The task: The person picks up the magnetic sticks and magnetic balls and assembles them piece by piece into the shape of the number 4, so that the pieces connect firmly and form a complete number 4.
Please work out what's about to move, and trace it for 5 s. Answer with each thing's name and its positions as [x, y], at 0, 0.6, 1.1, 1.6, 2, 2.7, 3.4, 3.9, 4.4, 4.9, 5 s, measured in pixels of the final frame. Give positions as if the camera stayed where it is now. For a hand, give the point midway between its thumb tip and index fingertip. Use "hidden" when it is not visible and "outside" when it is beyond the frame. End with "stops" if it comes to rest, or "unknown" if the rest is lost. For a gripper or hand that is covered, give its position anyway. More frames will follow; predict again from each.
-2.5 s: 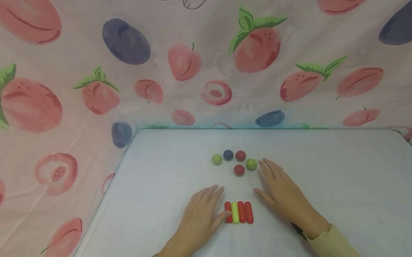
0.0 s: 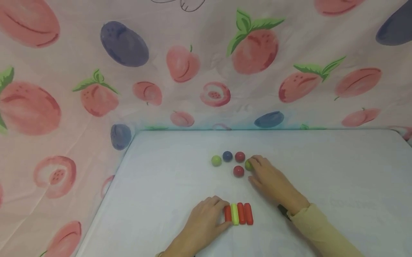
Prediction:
red magnetic stick: [228, 213] [225, 215] [220, 215] [218, 212] [217, 211] [216, 201] [219, 192] [223, 188] [226, 184] [229, 183] [230, 184]
green magnetic ball: [249, 165] [249, 165] [250, 166] [250, 168] [250, 169] [251, 170] [253, 171] [253, 172] [251, 174] [245, 178] [245, 179]
left hand: [231, 215] [228, 218] [224, 217] [222, 214] [221, 212] [219, 203] [223, 193] [226, 188] [229, 184] [233, 183] [233, 183]
right hand: [250, 170] [250, 170] [251, 170] [250, 170] [250, 171] [250, 171] [252, 172] [252, 174] [249, 178] [244, 182] [243, 182]

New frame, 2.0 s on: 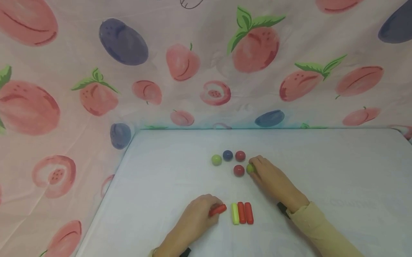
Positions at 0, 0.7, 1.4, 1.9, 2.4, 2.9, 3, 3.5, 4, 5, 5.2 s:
red magnetic stick: [218, 211] [216, 201] [220, 192] [223, 187] [226, 184] [230, 182] [231, 184] [232, 183] [233, 184] [242, 181] [243, 181]
green magnetic ball: [250, 168] [252, 170] [253, 170] [253, 172] [251, 174] [246, 177] [245, 179] [246, 179] [248, 181] [257, 180] [258, 180]
left hand: [222, 212] [219, 202] [223, 193] [226, 187] [229, 184] [233, 183] [234, 183] [235, 183] [236, 184] [234, 175] [234, 172]
right hand: [250, 171] [251, 171] [253, 172] [252, 174] [249, 177] [244, 181] [243, 182] [244, 181] [245, 182] [254, 182] [256, 182]

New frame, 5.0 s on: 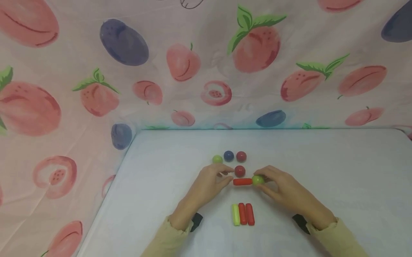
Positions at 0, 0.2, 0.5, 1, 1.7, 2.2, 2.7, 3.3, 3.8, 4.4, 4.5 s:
red magnetic ball: [239, 171] [239, 171] [239, 171] [239, 171] [241, 171] [241, 172] [239, 171] [233, 171] [229, 174] [229, 178] [228, 178]
left hand: [235, 175] [235, 173] [237, 171] [240, 169] [244, 170] [244, 171] [242, 171] [236, 170] [233, 174] [232, 178] [232, 178]

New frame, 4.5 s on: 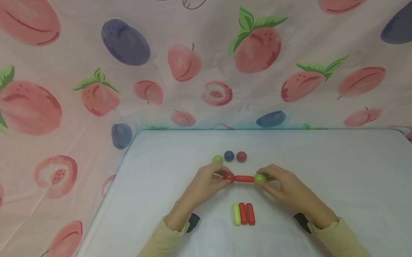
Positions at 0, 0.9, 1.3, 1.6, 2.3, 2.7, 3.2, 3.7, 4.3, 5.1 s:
red magnetic stick: [245, 178] [242, 182] [242, 183] stops
green magnetic ball: [260, 178] [258, 181] [258, 183] stops
red magnetic ball: [229, 178] [227, 181] [227, 183] stops
left hand: [233, 178] [230, 181] [230, 183] stops
right hand: [258, 181] [255, 183] [255, 185] [255, 186] [255, 187] [255, 188] [255, 189] [255, 193] [252, 199] [249, 209]

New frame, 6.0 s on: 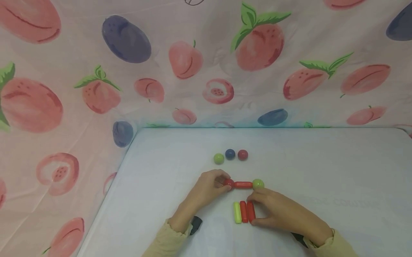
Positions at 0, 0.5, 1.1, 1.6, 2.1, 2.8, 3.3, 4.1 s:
red magnetic stick: [251, 211] [251, 211] [252, 210] [251, 205] [249, 200] [248, 193] [248, 189] [245, 180]
right hand: [250, 214] [250, 214] [251, 212] [249, 207] [248, 202] [247, 196] [247, 193] [244, 183]

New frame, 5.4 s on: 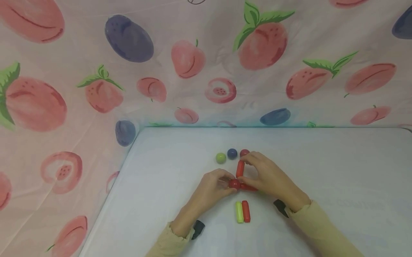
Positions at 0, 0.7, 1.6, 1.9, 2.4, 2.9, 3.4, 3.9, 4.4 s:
red magnetic stick: [248, 187] [249, 187] [248, 188] [247, 189] [244, 189] [243, 189] [242, 189] stops
red magnetic ball: [234, 184] [234, 184] [233, 186] [232, 187] [230, 188] [228, 189] [227, 189] stops
red magnetic stick: [240, 169] [238, 170] [236, 172] [234, 173] [231, 175] [229, 176] [228, 175] stops
left hand: [236, 185] [236, 184] [235, 186] [234, 187] [233, 189] [232, 189] [230, 189] stops
right hand: [241, 171] [239, 171] [239, 172] [240, 174] [242, 181] [245, 189] [246, 196] [245, 201] [245, 208]

